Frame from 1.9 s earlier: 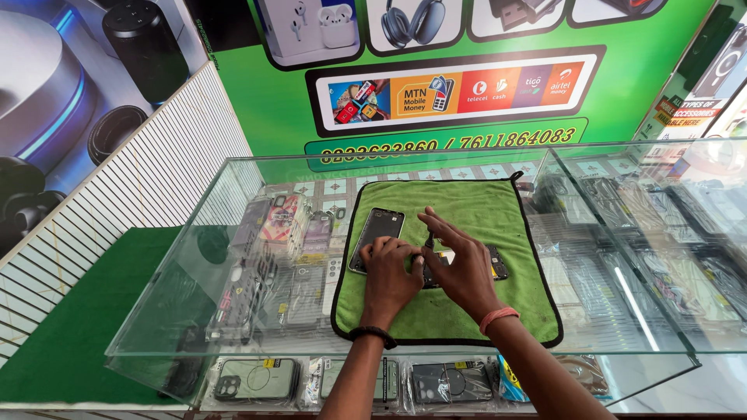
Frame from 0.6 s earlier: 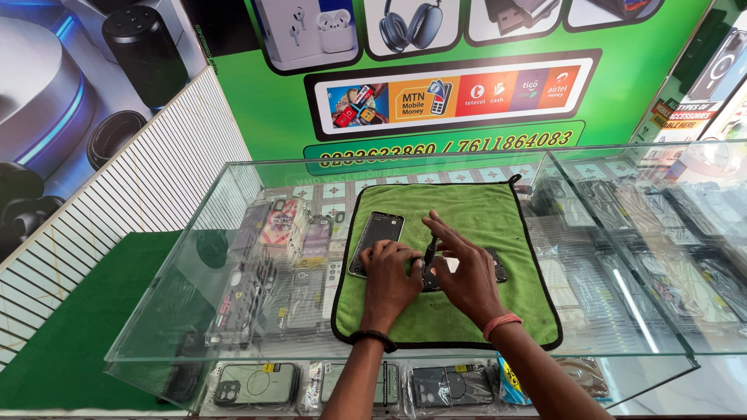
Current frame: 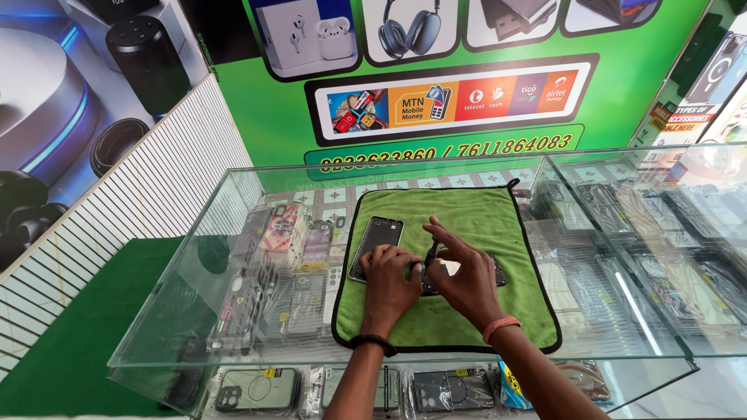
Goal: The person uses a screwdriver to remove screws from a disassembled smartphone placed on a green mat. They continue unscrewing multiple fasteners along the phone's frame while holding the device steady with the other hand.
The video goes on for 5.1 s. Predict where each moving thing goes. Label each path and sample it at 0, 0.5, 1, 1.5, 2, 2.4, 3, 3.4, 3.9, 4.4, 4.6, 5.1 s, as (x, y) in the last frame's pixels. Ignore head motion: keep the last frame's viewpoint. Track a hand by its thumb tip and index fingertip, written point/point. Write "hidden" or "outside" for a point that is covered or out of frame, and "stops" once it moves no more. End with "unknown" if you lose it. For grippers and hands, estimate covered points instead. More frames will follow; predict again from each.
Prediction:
small dark precision screwdriver: (432, 253) (434, 255) (434, 256) (430, 270) (434, 299) (441, 327) (456, 294) (484, 287) (488, 265) (483, 270) (483, 271) (478, 275)
left hand: (418, 267)/(419, 261) (419, 268)/(419, 260) (419, 268)/(420, 261) (418, 269)/(418, 262) (417, 271)/(418, 261) (417, 270)/(422, 262) (426, 280)/(422, 281) (425, 281)/(423, 283) (422, 268)/(416, 267) (418, 275)/(413, 275) (421, 276)/(416, 275) (402, 260)/(400, 257)
right hand: (431, 268)/(425, 226) (428, 270)/(432, 228) (442, 272)/(430, 226) (440, 273)/(433, 232) (427, 298)/(418, 268) (462, 321)/(434, 309) (458, 306)/(456, 290) (480, 288)/(480, 283) (491, 269)/(481, 254) (480, 277)/(473, 262) (480, 277)/(473, 263) (473, 278)/(487, 250)

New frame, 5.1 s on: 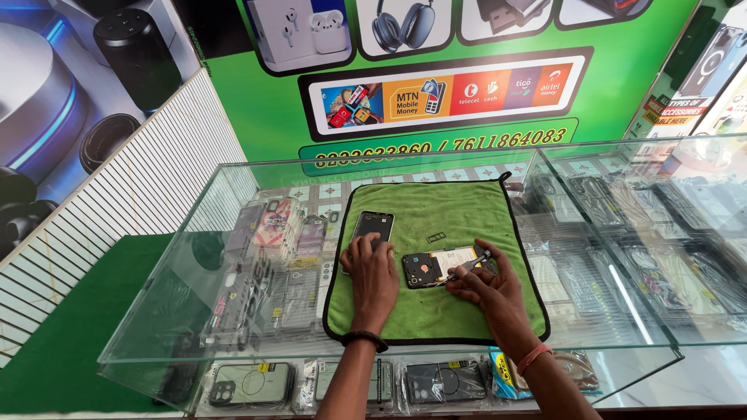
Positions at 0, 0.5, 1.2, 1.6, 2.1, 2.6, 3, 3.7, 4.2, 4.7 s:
small dark precision screwdriver: (467, 267) (450, 259) (439, 261) (424, 261) (412, 258) stops
left hand: (392, 254)/(390, 251) (405, 261)/(401, 255) stops
right hand: (462, 270)/(476, 242) (440, 267)/(461, 231) (426, 271)/(446, 232) (415, 274)/(419, 236) (401, 263)/(399, 240) (406, 265)/(398, 235) (408, 265)/(399, 233) (404, 265)/(402, 233) (399, 267)/(399, 234) (409, 262)/(404, 229)

